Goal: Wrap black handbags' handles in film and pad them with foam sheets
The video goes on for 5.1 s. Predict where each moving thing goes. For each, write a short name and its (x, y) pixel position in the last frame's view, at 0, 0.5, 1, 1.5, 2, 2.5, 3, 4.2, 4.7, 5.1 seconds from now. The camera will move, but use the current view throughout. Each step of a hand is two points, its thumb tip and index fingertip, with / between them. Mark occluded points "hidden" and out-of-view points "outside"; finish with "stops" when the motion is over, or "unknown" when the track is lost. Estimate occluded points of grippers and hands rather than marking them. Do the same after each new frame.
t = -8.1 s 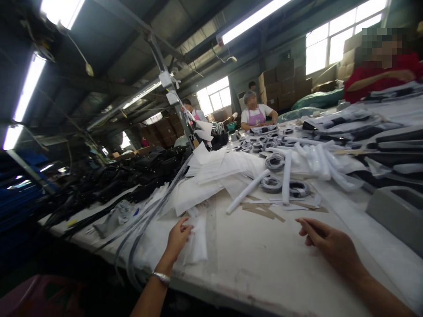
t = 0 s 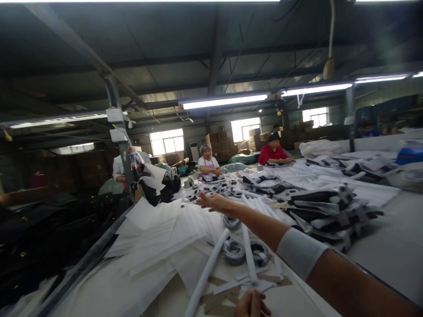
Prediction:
black handbag with film-wrapped handle: hidden hidden hidden hidden hidden (201, 216) (195, 236) outside outside outside
right hand: (195, 195)/(195, 199) (209, 230)/(208, 217) (244, 241)/(241, 244) (243, 246)/(242, 244) (242, 246)/(241, 244) (244, 244)/(240, 240) (218, 220)/(218, 223) (327, 303)/(293, 301) outside unknown

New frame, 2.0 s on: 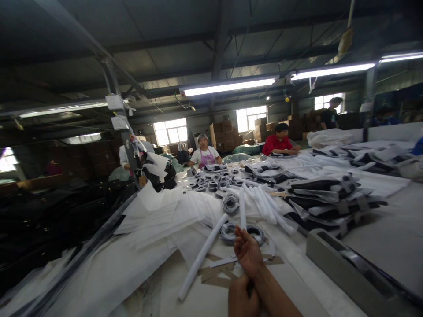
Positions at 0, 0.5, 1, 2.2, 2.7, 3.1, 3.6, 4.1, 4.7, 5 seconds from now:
black handbag with film-wrapped handle: hidden (202, 200) (196, 218) (282, 295) outside outside outside outside outside outside
left hand: (256, 287)/(262, 285) (257, 286)/(263, 284) (237, 257)/(239, 256) unknown
right hand: (240, 229)/(239, 227) (241, 226)/(238, 224) (218, 205)/(218, 208) (312, 277)/(281, 275) outside unknown

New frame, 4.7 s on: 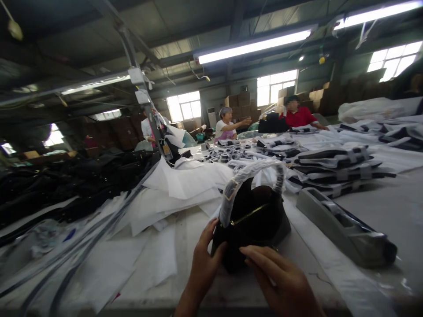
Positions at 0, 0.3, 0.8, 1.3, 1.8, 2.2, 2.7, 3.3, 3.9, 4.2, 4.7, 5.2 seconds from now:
small translucent white foam sheet: hidden hidden (168, 253) (165, 256) (164, 261) (196, 261) (203, 265) (205, 258) (205, 253) (198, 273) outside outside
left hand: (224, 242)/(217, 220) (215, 250)/(214, 241) (169, 258)/(169, 253) (158, 246)/(152, 242) (170, 247)/(152, 228) (203, 275)/(183, 237) (212, 269)/(201, 235) (211, 254)/(206, 235) (207, 246)/(210, 249) (200, 264)/(197, 271) (196, 294)/(196, 295) (199, 280)/(200, 280)
right hand: (253, 261)/(242, 249) (222, 259)/(218, 248) (215, 246)/(221, 261) (215, 248)/(220, 261) (216, 247)/(220, 260) (215, 249)/(210, 254) (214, 249)/(217, 261) (214, 249)/(215, 259) (214, 249)/(217, 262) (216, 250)/(212, 260) (213, 246)/(214, 243) (212, 247)/(211, 251)

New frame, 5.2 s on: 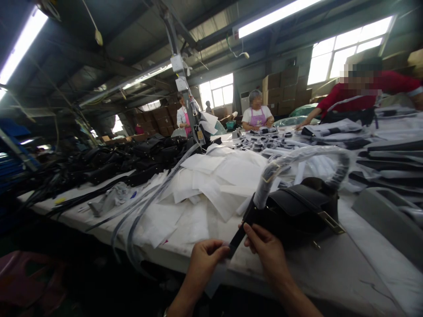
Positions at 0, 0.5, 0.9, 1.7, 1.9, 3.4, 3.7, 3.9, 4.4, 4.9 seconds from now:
black handbag with film-wrapped handle: (295, 214) (295, 213) (294, 213) (292, 215) (298, 220) (306, 214) stops
small translucent white foam sheet: (217, 276) (242, 231) (239, 231) (248, 230) (258, 232) (261, 248) (262, 246) (261, 245) (261, 242) (265, 237)
left hand: (230, 247)/(230, 248) (249, 211)/(250, 214) (247, 204)/(248, 209) (248, 226)/(248, 229) (258, 235)/(258, 239) (262, 230)/(261, 234) (261, 229)/(259, 232) (262, 228)/(262, 233) (260, 227)/(261, 229) (264, 238)/(270, 232)
right hand: (244, 224)/(241, 228) (253, 223)/(245, 224) (248, 217)/(244, 220) (261, 250)/(254, 230) (281, 254)/(272, 238) (266, 222)/(265, 235) (267, 221)/(265, 235) (266, 221)/(263, 234) (266, 221)/(264, 234) (267, 221)/(269, 238)

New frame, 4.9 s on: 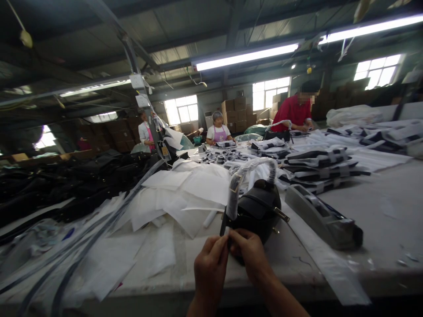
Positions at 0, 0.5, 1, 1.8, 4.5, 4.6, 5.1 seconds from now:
small translucent white foam sheet: (225, 242) (223, 245) (217, 257) (225, 248) hidden (228, 238) (226, 240)
piece of clear tape: hidden hidden hidden hidden (343, 241) (315, 245) (227, 228)
left hand: (225, 244)/(230, 237) (221, 253)/(229, 240) (198, 256)/(201, 252) (231, 238)/(231, 240) unknown
right hand: (226, 227)/(230, 242) (224, 229)/(227, 246) (226, 228)/(226, 242) (230, 227)/(230, 246) (335, 233)/(338, 239) (314, 241)/(313, 246) (228, 236)/(228, 220)

